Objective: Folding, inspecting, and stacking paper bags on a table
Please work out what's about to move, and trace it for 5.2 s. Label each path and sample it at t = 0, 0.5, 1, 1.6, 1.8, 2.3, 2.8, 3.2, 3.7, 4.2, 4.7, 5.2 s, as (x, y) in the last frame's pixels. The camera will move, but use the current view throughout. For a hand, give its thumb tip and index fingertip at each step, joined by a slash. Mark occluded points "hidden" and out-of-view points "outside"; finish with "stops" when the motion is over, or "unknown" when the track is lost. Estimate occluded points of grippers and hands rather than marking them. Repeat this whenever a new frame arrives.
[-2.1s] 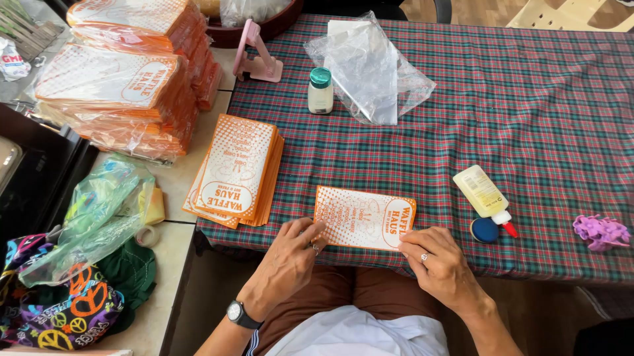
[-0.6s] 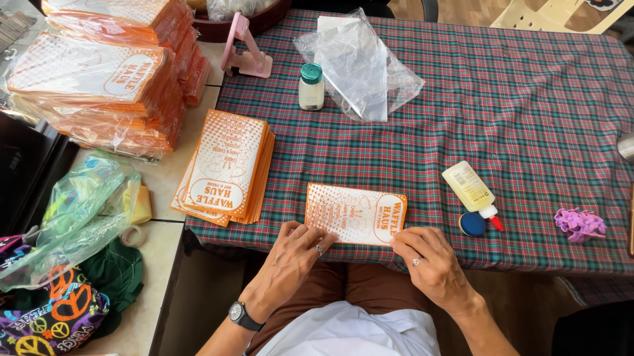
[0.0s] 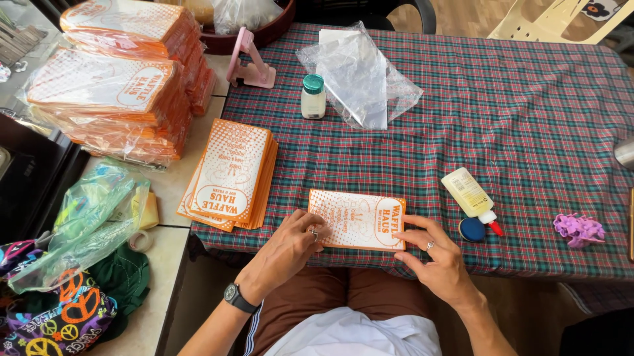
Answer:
orange and white Waffle Haus paper bag: (357, 221) (358, 179) (348, 207) (349, 205) (350, 206) (348, 204) (347, 203) (348, 204) (349, 206) (358, 189) (358, 186) (340, 195)
left hand: (320, 241)/(330, 235) (293, 202)/(297, 192) (291, 237)/(288, 222) (352, 252)/(348, 242) (351, 249)/(343, 249) (318, 239)/(321, 243) (292, 233)/(306, 230) (298, 246)/(296, 238) (287, 237)/(293, 238) (284, 214)/(308, 205) (308, 211)/(306, 215) (322, 245)/(330, 245)
right hand: (396, 253)/(397, 237) (359, 259)/(371, 241) (383, 242)/(384, 233) (408, 242)/(402, 233) (393, 252)/(393, 241) (373, 244)/(363, 237) (352, 249)/(354, 242) (357, 242)/(346, 238) (334, 246)/(336, 241) (369, 223)/(363, 224) (338, 253)/(339, 240) (376, 256)/(381, 252)

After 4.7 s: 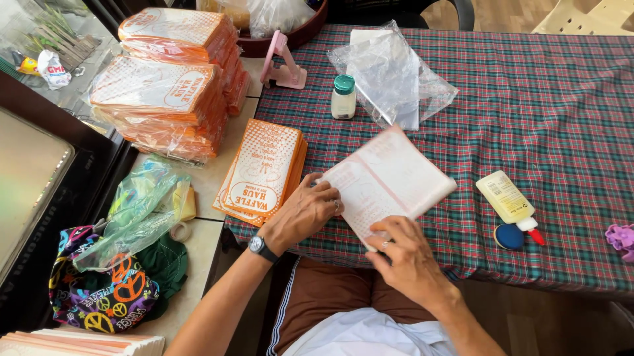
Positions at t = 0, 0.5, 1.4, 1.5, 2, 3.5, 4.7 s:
orange and white Waffle Haus paper bag: (388, 186) (370, 195) (371, 201) stops
left hand: (337, 209)/(335, 214) (350, 243)/(359, 244) (322, 249)/(321, 235) (322, 248)/(319, 234) (325, 244)/(324, 241) (325, 238)/(320, 238) (323, 239)/(318, 242)
right hand: (366, 252)/(367, 239) (405, 257)/(410, 253) (405, 263)/(406, 258) (405, 263)/(406, 258) (408, 263)/(413, 255) (413, 258)/(419, 257) (412, 258)/(418, 258)

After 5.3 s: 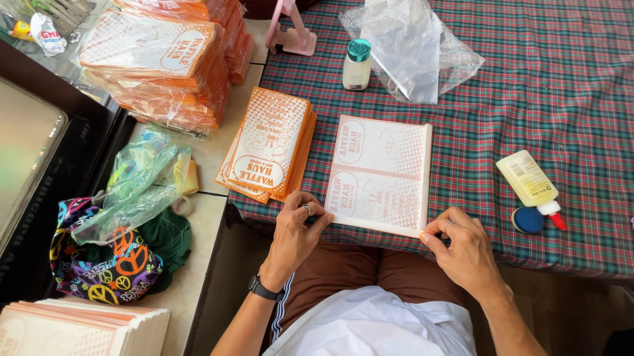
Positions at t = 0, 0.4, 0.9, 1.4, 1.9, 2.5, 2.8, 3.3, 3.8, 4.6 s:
left hand: (331, 214)/(324, 216) (332, 213)/(324, 215) (332, 214)/(333, 204) (330, 213)/(321, 217) (334, 218)/(327, 220) (333, 219)/(323, 219) (333, 218)/(322, 221) (331, 218)/(319, 211) (327, 225)/(351, 226) (339, 222)/(321, 216)
right hand: (423, 238)/(429, 238) (422, 238)/(426, 239) (424, 239)/(427, 241) (424, 237)/(429, 238) (422, 238)/(427, 242) (423, 237)/(428, 241) (424, 236)/(428, 242) (425, 235)/(430, 239) (422, 235)/(397, 231) (417, 243)/(379, 231)

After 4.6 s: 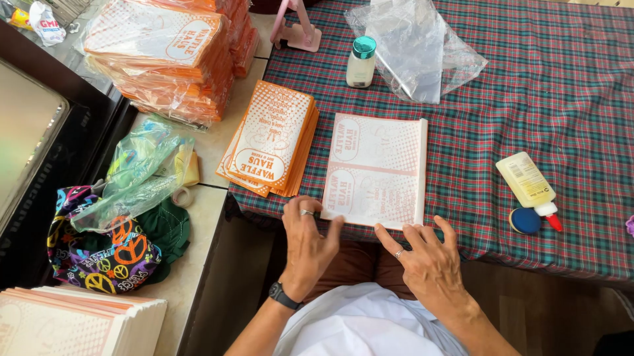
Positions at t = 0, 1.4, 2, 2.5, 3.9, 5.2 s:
orange and white Waffle Haus paper bag: (375, 171) (376, 170) (376, 172) (374, 172) (376, 262) (375, 266)
left hand: (338, 217)/(321, 211) (360, 242)/(384, 227) (324, 240)/(340, 216) (378, 255)/(390, 235) (397, 244)/(407, 232) (382, 237)/(374, 233)
right hand: (415, 241)/(378, 227) (459, 259)/(427, 231) (437, 253)/(408, 234) (411, 245)/(406, 232) (415, 264)/(409, 250) (425, 285)/(431, 280)

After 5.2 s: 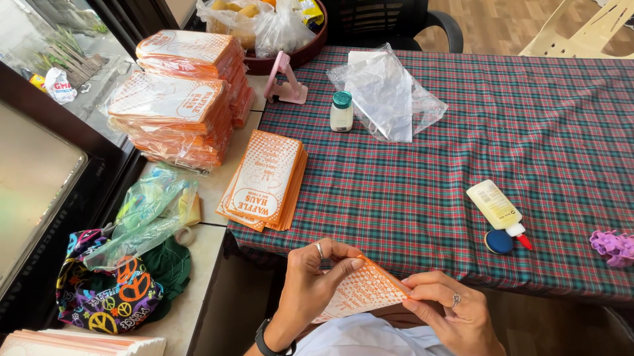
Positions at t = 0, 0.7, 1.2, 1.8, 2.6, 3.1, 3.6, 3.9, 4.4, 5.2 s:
orange and white Waffle Haus paper bag: (359, 289) (383, 253) (383, 211) stops
round dark blue lid: (498, 242) (498, 242) (498, 242) (498, 242) (506, 240) (495, 244) (439, 259) (409, 252) (415, 155) (425, 256)
left hand: (362, 261)/(356, 258) (377, 226)/(376, 231) (356, 255)/(362, 247) (360, 253)/(362, 248) (361, 244)/(366, 247) (362, 246)/(367, 246) (360, 246)/(369, 247) (375, 263)/(357, 267) (361, 248)/(389, 235) (357, 248)/(366, 226)
right hand: (405, 305)/(409, 299) (428, 255)/(427, 248) (403, 258)/(396, 254) (404, 258)/(397, 254) (493, 242)/(506, 221) (482, 248)/(488, 235) (428, 263)/(431, 245) (395, 255)/(399, 242) (405, 160)/(412, 148) (415, 258)/(416, 242)

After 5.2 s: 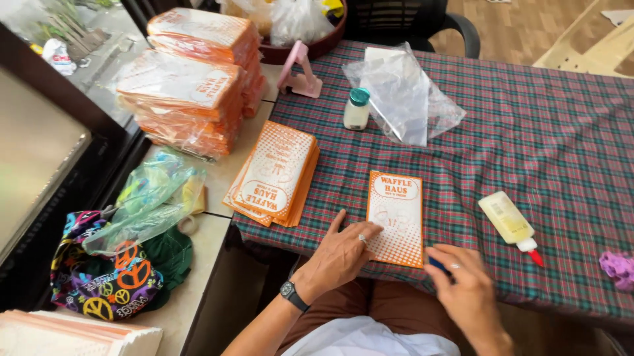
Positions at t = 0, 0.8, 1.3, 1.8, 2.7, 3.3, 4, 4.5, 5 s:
orange and white Waffle Haus paper bag: (395, 219) (393, 231) (420, 256) (411, 257) (400, 225) (384, 230) stops
round dark blue lid: (439, 266) (486, 245) stops
left hand: (368, 252)/(378, 229) (387, 276)/(385, 242) (362, 241)/(365, 232) (355, 242)/(359, 235) (356, 223)/(350, 219) (342, 251)/(351, 247) (353, 254)/(348, 254) (366, 277)/(400, 259) (392, 307)/(403, 262)
right hand: (426, 266)/(428, 250) (422, 274)/(419, 266) (483, 266)/(485, 258) (472, 270)/(475, 259) (455, 247)/(453, 245) (423, 267)/(419, 262) (424, 271)/(414, 265) (437, 281)/(417, 267) (473, 252)/(480, 244)

